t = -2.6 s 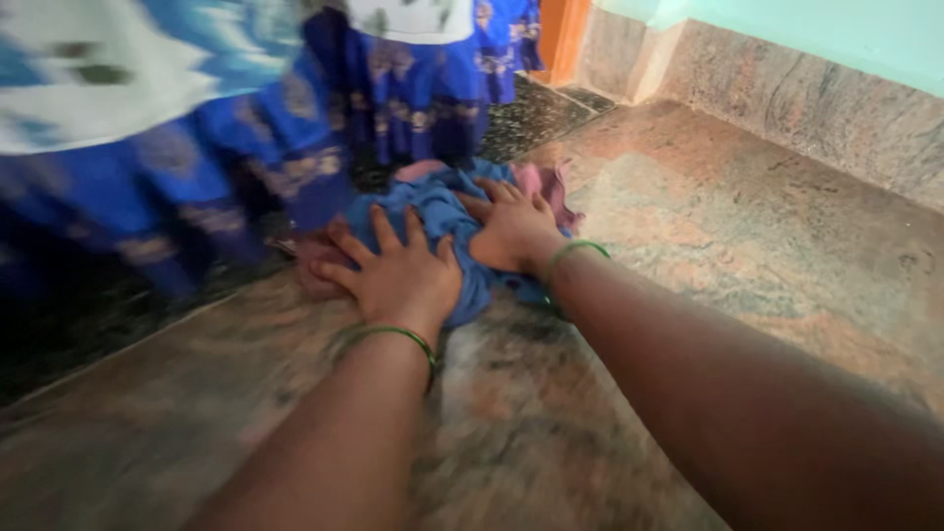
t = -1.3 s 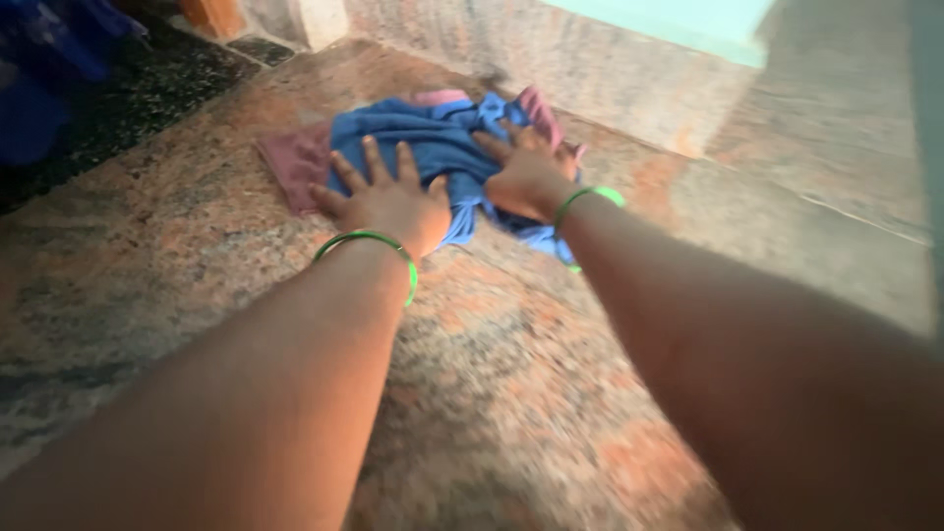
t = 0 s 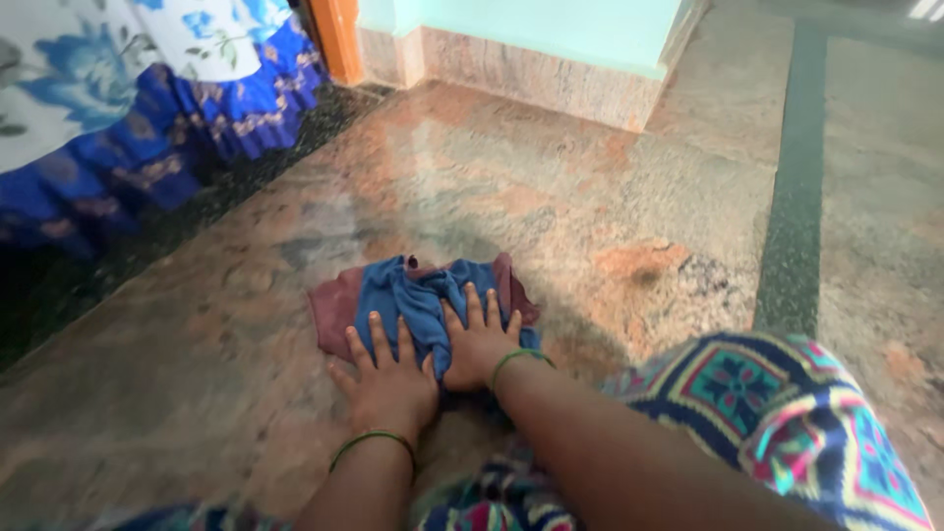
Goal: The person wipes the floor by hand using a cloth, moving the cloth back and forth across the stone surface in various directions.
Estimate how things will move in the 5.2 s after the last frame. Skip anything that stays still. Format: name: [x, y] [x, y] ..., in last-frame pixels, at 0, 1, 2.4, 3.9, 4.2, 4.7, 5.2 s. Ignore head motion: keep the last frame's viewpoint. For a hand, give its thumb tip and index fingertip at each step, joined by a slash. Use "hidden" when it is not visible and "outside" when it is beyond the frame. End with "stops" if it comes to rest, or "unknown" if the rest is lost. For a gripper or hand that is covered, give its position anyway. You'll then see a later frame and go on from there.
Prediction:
blue and pink cloth: [425, 310] [409, 276] [372, 181] [367, 324] [374, 288] [362, 216] [384, 207]
left hand: [430, 353]/[398, 317] [413, 304]/[376, 271] [377, 204]/[337, 186] [385, 357]/[332, 330] [384, 312]/[332, 289] [371, 232]/[325, 217] [392, 227]/[361, 207]
right hand: [433, 368]/[446, 296] [408, 310]/[416, 257] [375, 215]/[385, 180] [386, 368]/[384, 321] [383, 319]/[390, 280] [369, 236]/[377, 209] [417, 219]/[403, 192]

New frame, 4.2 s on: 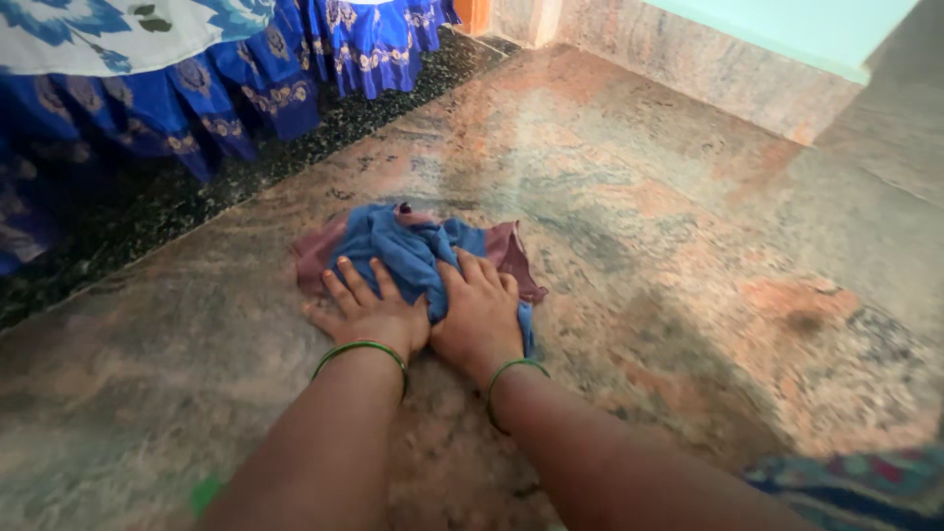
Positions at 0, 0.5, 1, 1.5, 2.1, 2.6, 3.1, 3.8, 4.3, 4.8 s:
blue and pink cloth: [419, 265] [412, 180] [437, 172] [627, 189] [665, 223] [639, 262] [540, 335] [518, 344] [493, 262] [486, 190]
left hand: [426, 294]/[370, 258] [419, 199]/[370, 174] [442, 197]/[411, 168] [646, 227]/[605, 192] [632, 249]/[639, 233] [611, 288]/[585, 268] [534, 365]/[478, 349] [487, 365]/[441, 320] [461, 269]/[433, 242] [459, 186]/[436, 161]
right hand: [427, 303]/[440, 259] [418, 204]/[431, 173] [473, 192]/[460, 158] [679, 212]/[668, 167] [693, 258]/[695, 208] [645, 306]/[664, 241] [563, 417]/[549, 320] [515, 361]/[506, 307] [486, 269]/[482, 229] [485, 191]/[481, 162]

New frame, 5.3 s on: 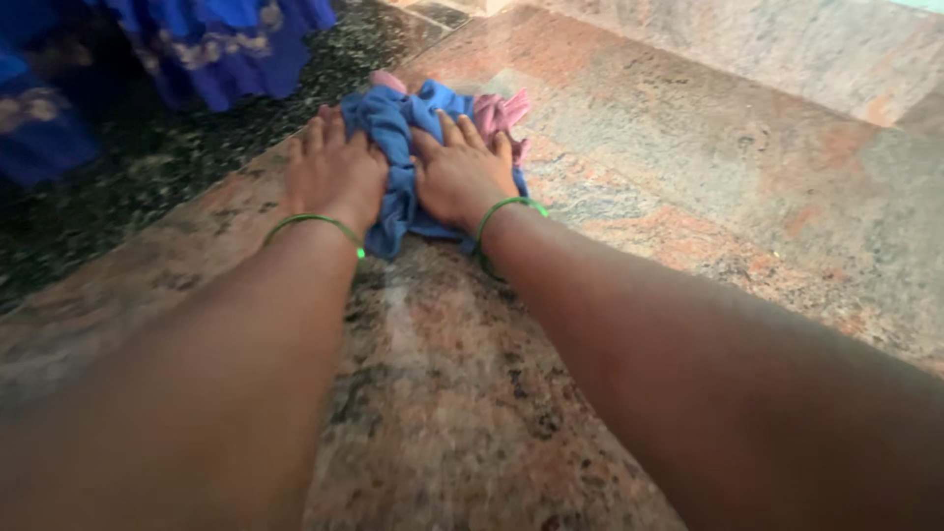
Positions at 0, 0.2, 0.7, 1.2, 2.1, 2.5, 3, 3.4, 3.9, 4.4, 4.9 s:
blue and pink cloth: [413, 155] [399, 172] [330, 253] [386, 194] outside hidden hidden hidden hidden hidden hidden
left hand: [378, 144]/[357, 124] [361, 177]/[339, 157] [294, 317]/[255, 259] [364, 246]/[308, 213] outside unknown
right hand: [415, 164]/[414, 130] [398, 182]/[383, 150] [375, 211]/[351, 188] [445, 160]/[411, 144] outside outside unknown

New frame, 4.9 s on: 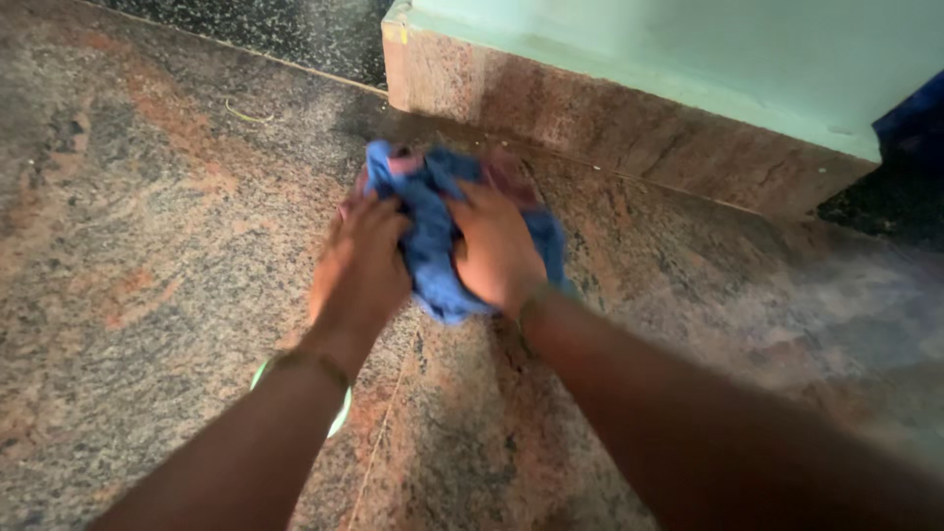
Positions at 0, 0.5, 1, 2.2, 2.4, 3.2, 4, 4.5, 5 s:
blue and pink cloth: [443, 229] [498, 246] [596, 261] [484, 313] [446, 303] [662, 314] [710, 430] [728, 343] [447, 334]
left hand: [402, 240]/[410, 221] [479, 251]/[451, 201] [623, 283]/[592, 229] [444, 353]/[441, 278] [398, 367]/[390, 290] [626, 371]/[629, 297] [697, 469]/[708, 402] [700, 346]/[706, 299] [414, 373]/[391, 322]
right hand: [459, 238]/[439, 191] [516, 250]/[491, 206] [642, 280]/[628, 238] [519, 355]/[493, 314] [472, 344]/[447, 307] [706, 363]/[710, 318] [703, 466]/[733, 426] [749, 380]/[762, 341] [441, 374]/[450, 334]

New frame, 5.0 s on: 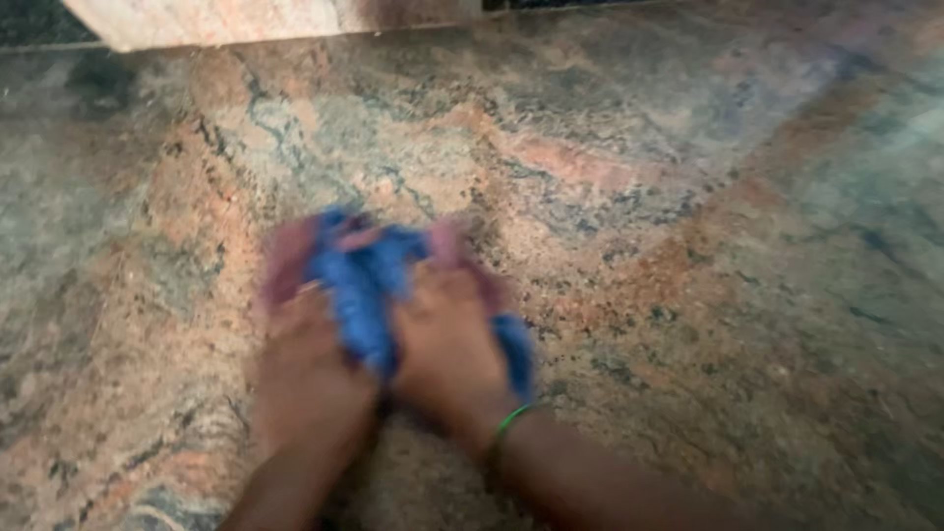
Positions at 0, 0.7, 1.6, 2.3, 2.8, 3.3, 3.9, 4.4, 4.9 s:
blue and pink cloth: [383, 302] [453, 174] [575, 229] [190, 452] outside [443, 452] [423, 424] outside [519, 493]
left hand: [365, 348]/[338, 316] [476, 218]/[420, 182] [571, 299]/[528, 231] [195, 528]/[127, 477] outside [455, 519]/[396, 436] [411, 517]/[367, 434] outside [512, 510]/[471, 439]
right hand: [383, 335]/[385, 301] [490, 164]/[484, 136] [589, 229]/[573, 201] [241, 455]/[206, 429] outside [501, 460]/[481, 423] [523, 423]/[484, 379] outside [573, 516]/[537, 447]

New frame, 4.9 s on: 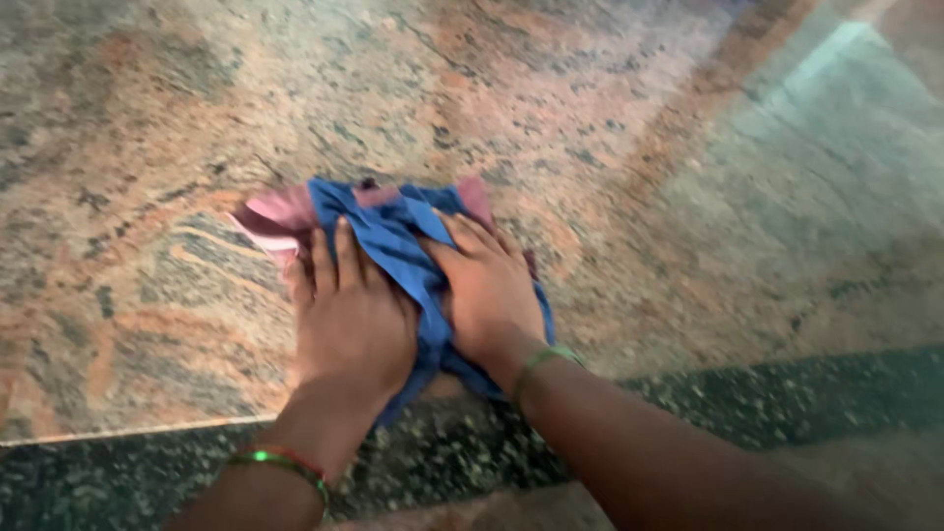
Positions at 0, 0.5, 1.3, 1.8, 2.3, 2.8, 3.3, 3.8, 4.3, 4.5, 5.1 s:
blue and pink cloth: [406, 273] [558, 248] [757, 342] [317, 252] [446, 191] [793, 288] [819, 401] [499, 412] [742, 475] outside [814, 469]
left hand: [400, 290]/[362, 236] [549, 265]/[527, 213] [699, 358]/[712, 316] [260, 332]/[249, 258] [423, 223]/[408, 174] [816, 365]/[783, 298] [788, 483]/[789, 410] [564, 442]/[544, 383] outside/[752, 527] outside [753, 456]/[727, 444]
right hand: [452, 283]/[421, 228] [590, 253]/[579, 225] [760, 372]/[779, 344] [326, 259]/[319, 232] [491, 210]/[481, 160] [836, 319]/[846, 270] [840, 450]/[870, 399] [492, 434]/[486, 391] [723, 498]/[738, 460] outside [811, 483]/[843, 433]

